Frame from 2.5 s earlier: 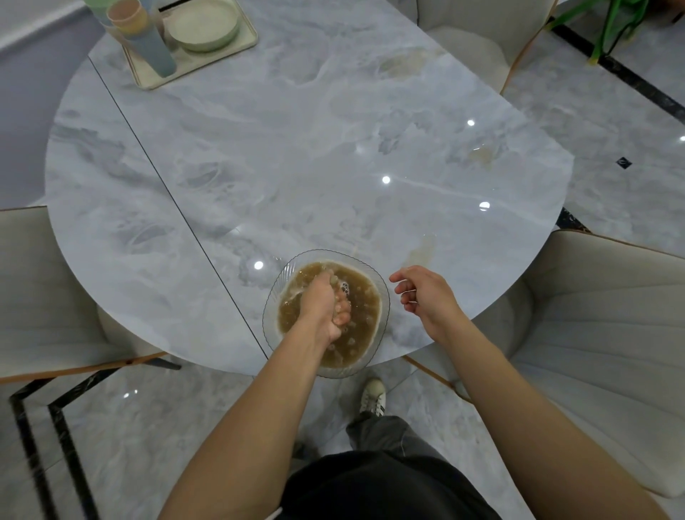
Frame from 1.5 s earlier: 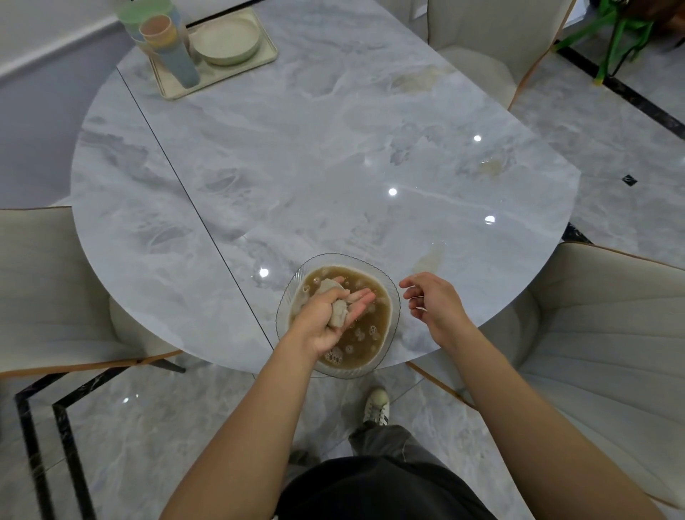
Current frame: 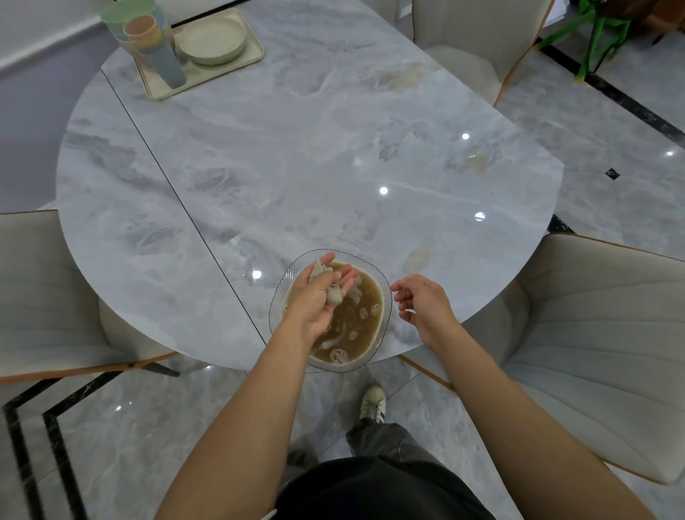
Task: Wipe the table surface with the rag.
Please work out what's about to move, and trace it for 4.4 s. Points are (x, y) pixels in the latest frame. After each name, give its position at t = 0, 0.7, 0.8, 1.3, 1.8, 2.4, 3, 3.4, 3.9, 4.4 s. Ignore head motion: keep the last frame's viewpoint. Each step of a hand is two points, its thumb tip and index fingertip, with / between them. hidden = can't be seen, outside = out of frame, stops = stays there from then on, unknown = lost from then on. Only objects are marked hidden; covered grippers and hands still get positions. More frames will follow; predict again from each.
left hand: (339, 278)/(337, 262) (337, 278)/(336, 264) (336, 275)/(335, 260) (329, 254)/(334, 276) (324, 260)/(339, 286) (333, 271)/(340, 289) (319, 263)/(333, 286) (314, 263)/(332, 284) (315, 260)/(350, 265) (323, 273)/(341, 263)
right hand: (402, 288)/(391, 290) (403, 286)/(392, 288) (403, 285)/(392, 287) (399, 289)/(388, 290) (400, 289)/(390, 290) (403, 291)/(393, 291) (403, 290)/(396, 292) (406, 293)/(400, 298) (349, 298)/(345, 278) (336, 278)/(339, 280)

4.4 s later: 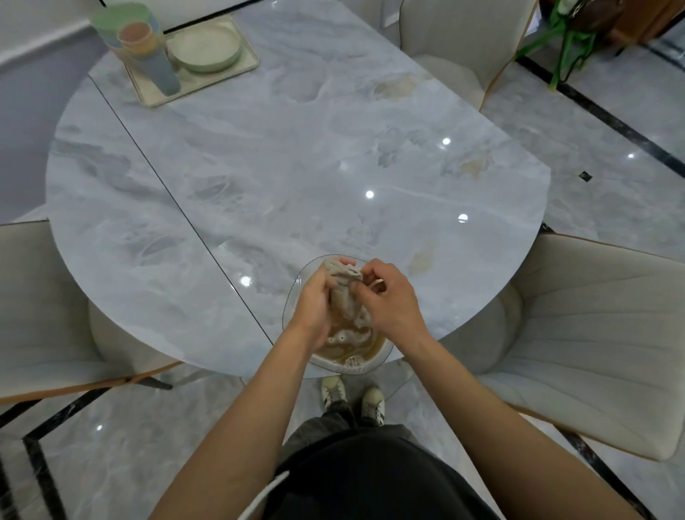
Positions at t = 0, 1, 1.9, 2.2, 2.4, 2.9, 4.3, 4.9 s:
beige cloth rag: (344, 287) (357, 299) (470, 308) (444, 272) (427, 260) (420, 248) (515, 169) (469, 165)
left hand: (340, 278)/(357, 268) (346, 293)/(337, 292) (464, 322)/(438, 302) (444, 292)/(402, 280) (454, 309)/(426, 295) (437, 305)/(438, 290) (438, 220)/(398, 180) (443, 222)/(401, 181)
right hand: (353, 283)/(358, 284) (370, 295)/(380, 300) (485, 283)/(489, 285) (452, 241)/(446, 237) (436, 238)/(425, 220) (401, 274)/(399, 237) (500, 170)/(503, 151) (464, 167)/(451, 157)

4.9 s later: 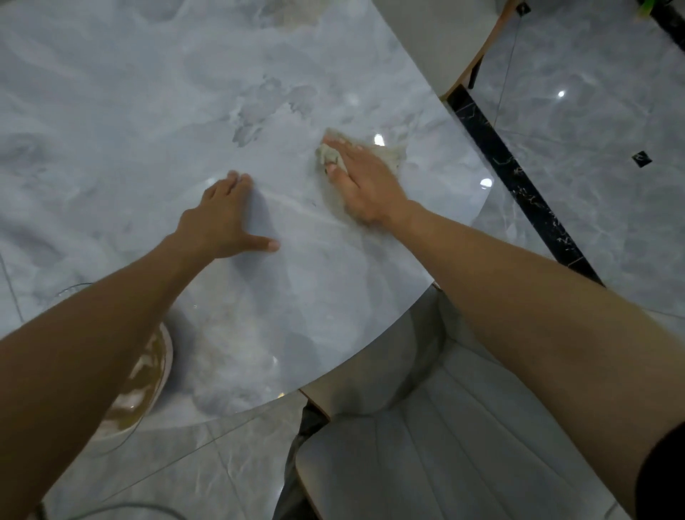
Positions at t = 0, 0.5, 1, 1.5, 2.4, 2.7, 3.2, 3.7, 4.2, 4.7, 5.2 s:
beige cloth rag: (353, 161) (363, 215) (392, 127) (329, 88) outside outside outside (272, 8) (274, 26) (288, 23) (264, 31)
left hand: (283, 250)/(247, 175) (285, 249)/(247, 174) (245, 181)/(226, 147) (218, 113)/(203, 82) (234, 92)/(207, 54) stops
right hand: (334, 167)/(332, 144) (341, 242)/(328, 208) (368, 138)/(381, 105) (300, 101)/(310, 66) outside outside outside outside outside/(261, 12) (283, 7)/(281, 15) (256, 41)/(253, 9)

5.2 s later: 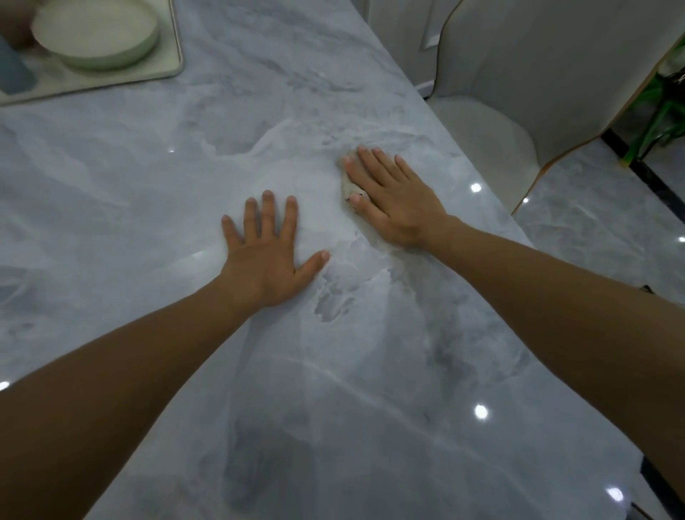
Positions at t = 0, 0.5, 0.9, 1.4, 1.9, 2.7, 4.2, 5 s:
beige cloth rag: (364, 184) (380, 115) (340, 84) (215, 129) (391, 121) (55, 234) (330, 307) (62, 508)
left hand: (325, 250)/(290, 197) (323, 251)/(289, 197) (324, 249)/(289, 195) (320, 247)/(287, 196) (319, 250)/(291, 199) outside outside outside
right hand: (356, 196)/(351, 159) (365, 115)/(373, 89) (324, 80)/(335, 61) (208, 139)/(202, 108) (378, 126)/(395, 104) (15, 249)/(18, 210) (310, 331)/(328, 285) outside/(0, 513)

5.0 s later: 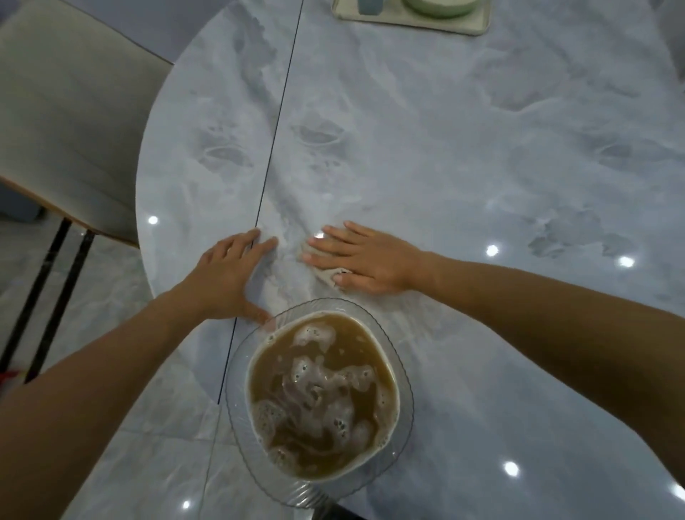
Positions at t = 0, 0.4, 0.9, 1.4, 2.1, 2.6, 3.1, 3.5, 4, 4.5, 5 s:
beige cloth rag: (337, 270) (406, 311) (520, 269) (438, 208) (302, 175) (468, 182) (545, 261) (431, 268) (389, 251) (471, 290) (436, 386)
left hand: (282, 325)/(273, 234) (281, 328)/(275, 233) (281, 328)/(277, 235) (281, 324)/(274, 232) (278, 320)/(271, 232) (280, 318)/(272, 237) (285, 326)/(276, 234) (277, 326)/(277, 236) (274, 326)/(275, 237) (274, 323)/(274, 237) (269, 315)/(271, 234)
right hand: (335, 276)/(309, 254) (413, 326)/(385, 291) (513, 287)/(520, 245) (426, 225)/(434, 187) (287, 185)/(291, 156) (451, 191)/(471, 162) (527, 268)/(558, 245) (416, 283)/(427, 244) (374, 267)/(389, 226) (454, 306)/(477, 269) (418, 402)/(433, 351)

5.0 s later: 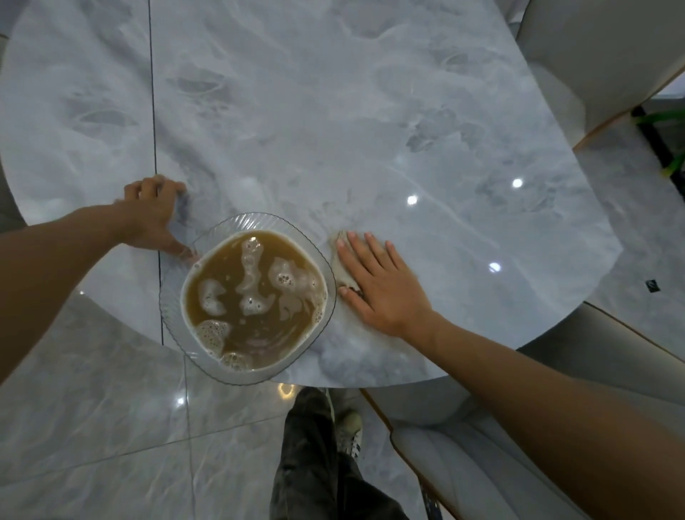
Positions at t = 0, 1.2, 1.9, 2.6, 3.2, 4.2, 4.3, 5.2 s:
beige cloth rag: (355, 268) (352, 385) (375, 413) (270, 398) (177, 319) (157, 277) (137, 270) (126, 299)
left hand: (195, 260)/(176, 186) (182, 380)/(190, 366) (311, 442)/(308, 411) (203, 372)/(212, 361) (150, 353)/(169, 316) (150, 288)/(151, 280) (132, 278)/(140, 268) (114, 307)/(135, 294)
right hand: (344, 286)/(346, 242) (366, 408)/(344, 357) (378, 403)/(359, 369) (297, 404)/(285, 369) (219, 284)/(178, 285) (204, 260)/(197, 257) (225, 247)/(215, 246) (318, 280)/(307, 271)

